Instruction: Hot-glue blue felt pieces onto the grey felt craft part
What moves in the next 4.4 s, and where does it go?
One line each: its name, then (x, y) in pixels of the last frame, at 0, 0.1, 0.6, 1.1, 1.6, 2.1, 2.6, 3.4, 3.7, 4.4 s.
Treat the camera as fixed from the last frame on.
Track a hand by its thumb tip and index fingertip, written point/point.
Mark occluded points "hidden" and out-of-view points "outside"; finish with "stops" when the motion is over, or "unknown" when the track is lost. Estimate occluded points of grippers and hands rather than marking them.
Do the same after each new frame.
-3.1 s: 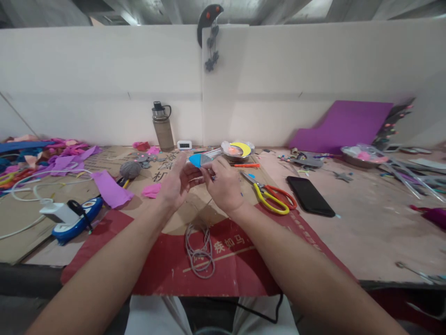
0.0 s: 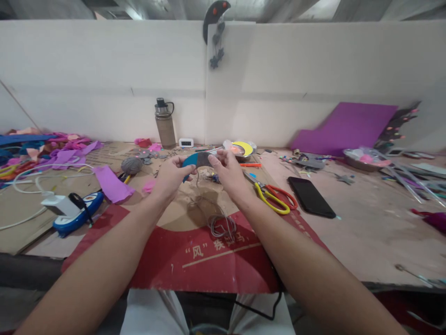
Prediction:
blue and grey crescent craft piece: (198, 159) (201, 162) (206, 160) (207, 163) (194, 154) (184, 154) (188, 156) (188, 159) stops
blue hot glue gun: (215, 178) (215, 178) (221, 180) (225, 181) (229, 183) (235, 171) (226, 157) (218, 164) stops
left hand: (198, 167)/(194, 163) (203, 169)/(198, 166) (204, 167)/(199, 167) (206, 169)/(201, 168) (190, 161)/(184, 160) (183, 160)/(177, 160) (187, 162)/(181, 162) (190, 164)/(186, 163) stops
right hand: (209, 155)/(215, 152) (210, 154)/(210, 156) (212, 150)/(210, 157) (211, 152)/(211, 160) (231, 171)/(237, 182) (233, 178)/(234, 178) (222, 172)/(221, 161) (215, 179)/(213, 162) stops

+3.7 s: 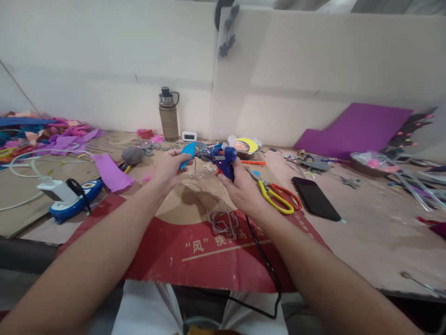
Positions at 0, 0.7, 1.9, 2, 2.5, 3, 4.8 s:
blue hot glue gun: (223, 157) (224, 157) (229, 155) (229, 155) (231, 154) (233, 152) (235, 152)
right hand: (219, 173)/(219, 153) (219, 172)/(218, 152) (223, 169)/(223, 148) (223, 169)/(223, 148) (225, 169)/(227, 147) (227, 168)/(227, 154) (228, 167)/(227, 154)

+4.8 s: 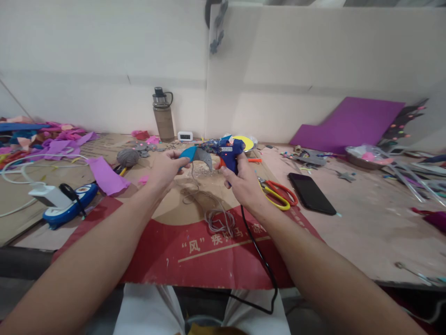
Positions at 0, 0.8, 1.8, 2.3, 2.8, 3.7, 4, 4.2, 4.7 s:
blue and grey crescent craft piece: (195, 153) (192, 151) (179, 145) (191, 151) (185, 150) (189, 143) (189, 144) (188, 146) (180, 143)
blue hot glue gun: (229, 151) (235, 147) (237, 145) (227, 164) (236, 147) (235, 143) (235, 145) stops
left hand: (192, 159)/(186, 159) (187, 158)/(182, 157) (173, 151)/(176, 149) (187, 157)/(181, 157) (177, 155)/(180, 153) (178, 155)/(182, 155) (178, 155)/(182, 154) (177, 155)/(182, 153) (176, 150)/(176, 149)
right hand: (223, 166)/(221, 153) (226, 163)/(226, 148) (229, 159)/(232, 152) (224, 167)/(226, 166) (232, 155)/(235, 153) (231, 158)/(234, 145) (230, 160)/(232, 143) (229, 162)/(230, 148) (229, 162)/(231, 154)

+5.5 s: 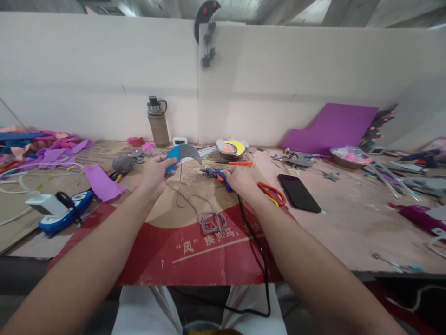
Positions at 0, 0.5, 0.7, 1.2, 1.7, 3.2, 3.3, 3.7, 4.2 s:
blue and grey crescent craft piece: (181, 152) (184, 153) (185, 154) (188, 160) (193, 165) (196, 167) (196, 168) (199, 170) (201, 171)
left hand: (178, 159)/(171, 159) (182, 161)/(175, 162) (182, 162)/(176, 162) (187, 166)/(183, 166) (195, 171)/(189, 166) unknown
right hand: (223, 170)/(226, 173) (181, 173)/(190, 169) (191, 171)/(190, 171) (196, 165)/(193, 168) (199, 161)/(200, 163) (202, 161)/(203, 163) (203, 161)/(204, 164) stops

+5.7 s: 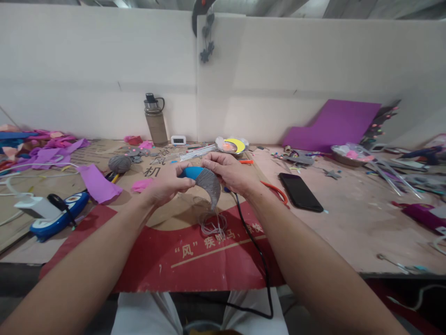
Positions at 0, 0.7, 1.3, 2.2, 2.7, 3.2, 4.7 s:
blue and grey crescent craft piece: (203, 176) (199, 172) (199, 168) (199, 148) (195, 150) (195, 151) (204, 143)
left hand: (197, 183)/(195, 176) (194, 179)/(192, 172) (194, 174)/(191, 169) (204, 151)/(201, 152) (201, 152)/(200, 153) (199, 152)/(200, 154) (203, 155)/(201, 158)
right hand: (200, 160)/(206, 168) (203, 158)/(207, 164) (204, 160)/(210, 165) (212, 150)/(213, 155) (208, 152)/(207, 156) (208, 152)/(208, 157) (205, 159)/(203, 163)

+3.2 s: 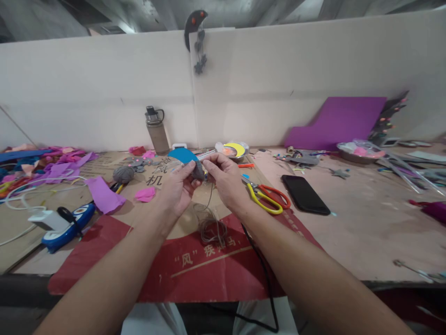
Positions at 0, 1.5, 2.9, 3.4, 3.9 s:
blue and grey crescent craft piece: (191, 160) (199, 152) (204, 159) stops
right hand: (203, 161)/(204, 165) (201, 167)/(199, 171) (204, 159)/(214, 169) stops

